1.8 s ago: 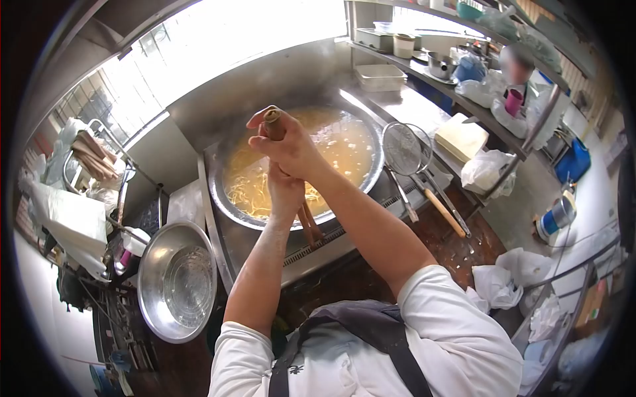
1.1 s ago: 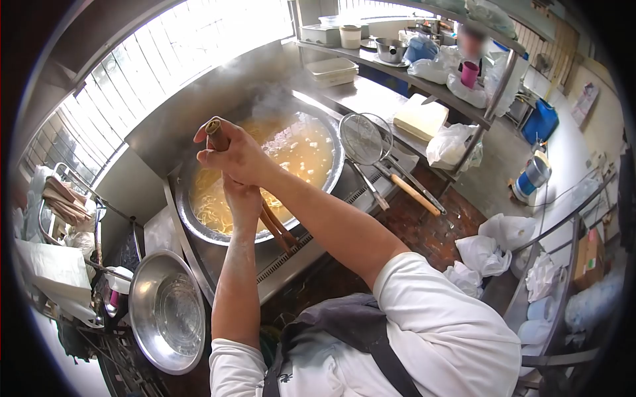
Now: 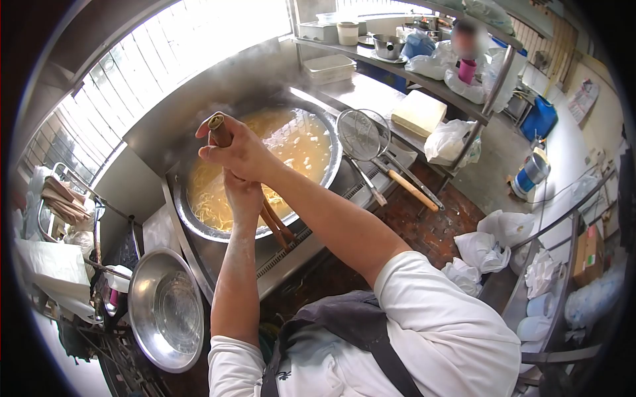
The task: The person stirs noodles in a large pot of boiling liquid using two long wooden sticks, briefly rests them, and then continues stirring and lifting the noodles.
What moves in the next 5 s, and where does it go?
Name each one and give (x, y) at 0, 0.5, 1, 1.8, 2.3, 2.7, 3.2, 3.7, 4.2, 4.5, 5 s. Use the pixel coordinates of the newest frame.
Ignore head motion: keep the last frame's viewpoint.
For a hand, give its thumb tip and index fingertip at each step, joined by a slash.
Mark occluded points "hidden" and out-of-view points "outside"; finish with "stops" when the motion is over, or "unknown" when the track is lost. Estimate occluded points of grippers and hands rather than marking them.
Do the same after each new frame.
left hand: (256, 167)/(243, 152) (258, 165)/(242, 149) (258, 164)/(247, 149) (263, 163)/(242, 142) (259, 168)/(245, 148) (263, 165)/(249, 150) (266, 166)/(251, 151) (268, 167)/(254, 150) (269, 167)/(254, 151) (271, 164)/(257, 149) (276, 162)/(261, 146)
right hand: (204, 156)/(207, 139) (205, 155)/(207, 138) (206, 152)/(208, 133) (208, 148)/(210, 130) (206, 151)/(206, 132) (210, 152)/(211, 133) (212, 154)/(215, 134) (215, 154)/(218, 135) (216, 154)/(219, 135) (219, 151)/(222, 133) (226, 146)/(225, 127)

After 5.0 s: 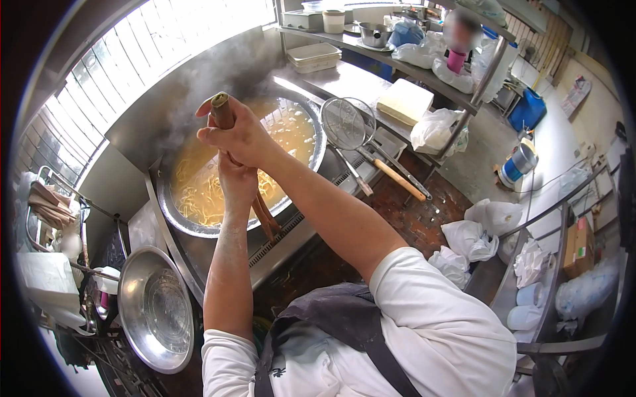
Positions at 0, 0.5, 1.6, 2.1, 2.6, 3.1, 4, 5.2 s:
pair of long wooden sticks: (260, 206) (257, 205) (238, 221) (239, 218) (239, 221) (239, 226) (242, 224) (247, 219)
left hand: (257, 152)/(240, 136) (254, 152)/(239, 135) (243, 149)/(222, 133) (238, 151)/(222, 138) (246, 156)/(218, 129) (246, 154)/(223, 134) (248, 154)/(226, 135) (249, 152)/(232, 138)
right hand: (203, 138)/(202, 117) (199, 138)/(200, 117) (185, 139)/(185, 119) (182, 141)/(183, 122) (187, 142)/(186, 123) (187, 143)/(188, 124) (191, 143)/(191, 124) (191, 141)/(194, 124)

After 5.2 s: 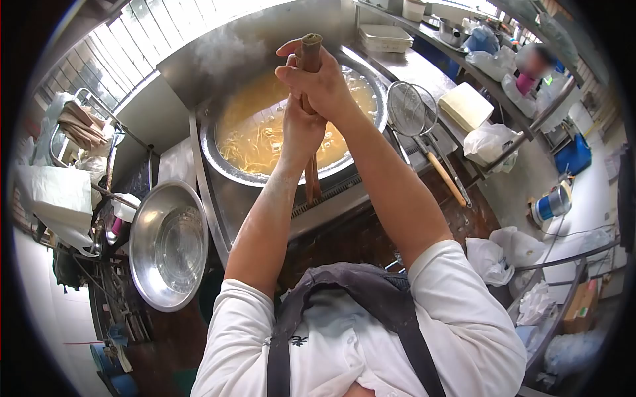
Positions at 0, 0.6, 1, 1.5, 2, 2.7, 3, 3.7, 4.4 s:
pair of long wooden sticks: (311, 170) (325, 158) (327, 157) (319, 169) (311, 176) (309, 185) (307, 188) (320, 167) (319, 162)
left hand: (330, 104)/(315, 86) (332, 105)/(315, 83) (334, 106)/(318, 84) (336, 107)/(319, 83) (341, 109)/(321, 79) (342, 111)/(320, 76) (337, 112)/(319, 81) (332, 110)/(312, 80) (326, 109)/(311, 83)
right hand: (277, 73)/(282, 58) (281, 74)/(286, 57) (284, 74)/(290, 57) (288, 73)/(292, 56) (291, 74)/(294, 56) (292, 77)/(295, 58) (291, 79)/(295, 59) (285, 75)/(288, 56) (280, 73)/(283, 55)

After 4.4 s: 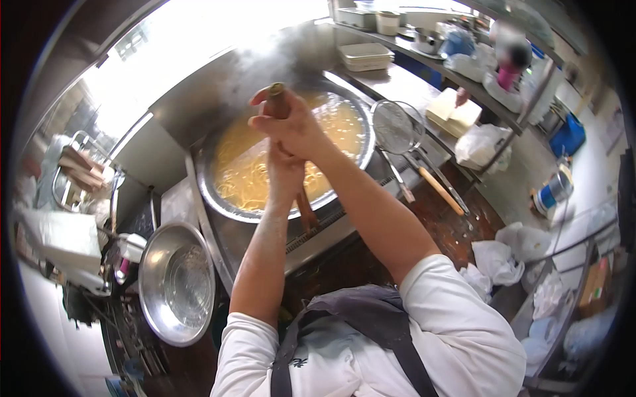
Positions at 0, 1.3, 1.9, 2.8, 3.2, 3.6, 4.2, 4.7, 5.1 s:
pair of long wooden sticks: (302, 200) (300, 200) (294, 206) (293, 203) (292, 205) (288, 209) (292, 211) (276, 187) (258, 187)
left hand: (305, 148)/(288, 125) (303, 145)/(283, 125) (303, 148)/(280, 123) (297, 148)/(276, 123) (298, 148)/(274, 123) (300, 148)/(274, 122) (303, 151)/(278, 123) (281, 137)/(271, 116) (254, 132)/(250, 119)

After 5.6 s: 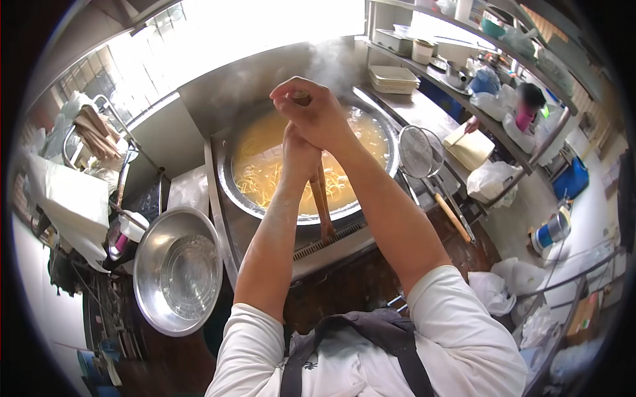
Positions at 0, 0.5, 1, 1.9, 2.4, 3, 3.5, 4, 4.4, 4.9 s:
pair of long wooden sticks: (317, 179) (351, 172) (364, 165) (368, 164) (364, 169) (366, 169) (362, 170) (370, 165) (368, 164) (364, 163)
left hand: (322, 129)/(318, 119) (349, 118)/(339, 113) (363, 116)/(351, 111) (366, 117)/(355, 111) (363, 120)/(355, 109) (365, 121)/(357, 110) (356, 124)/(346, 113) (364, 117)/(348, 106) (359, 115)/(344, 105) (353, 115)/(338, 104)
right hand: (279, 104)/(276, 99) (322, 91)/(317, 89) (344, 87)/(340, 84) (351, 87)/(347, 84) (349, 86)/(345, 83) (353, 88)/(349, 85) (345, 90)/(341, 87) (345, 90)/(343, 87) (345, 89)/(342, 86) (340, 87)/(339, 84)

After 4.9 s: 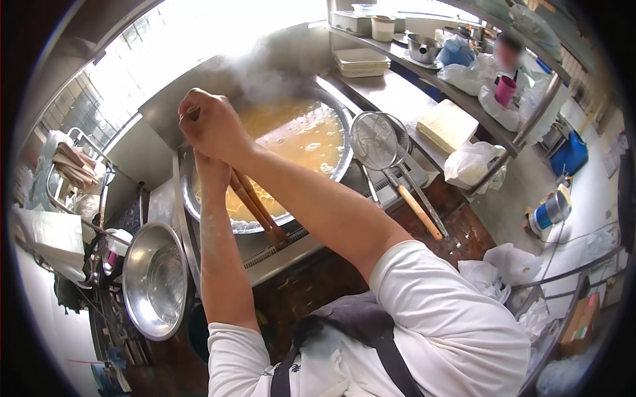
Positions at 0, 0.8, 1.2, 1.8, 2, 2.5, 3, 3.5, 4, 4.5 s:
left hand: (226, 133)/(217, 122) (225, 129)/(217, 122) (230, 131)/(220, 121) (229, 129)/(218, 118) (227, 128)/(216, 116) (230, 128)/(220, 118) (230, 126)/(222, 117) (229, 128)/(228, 123) (234, 128)/(228, 118) (237, 127)/(231, 118)

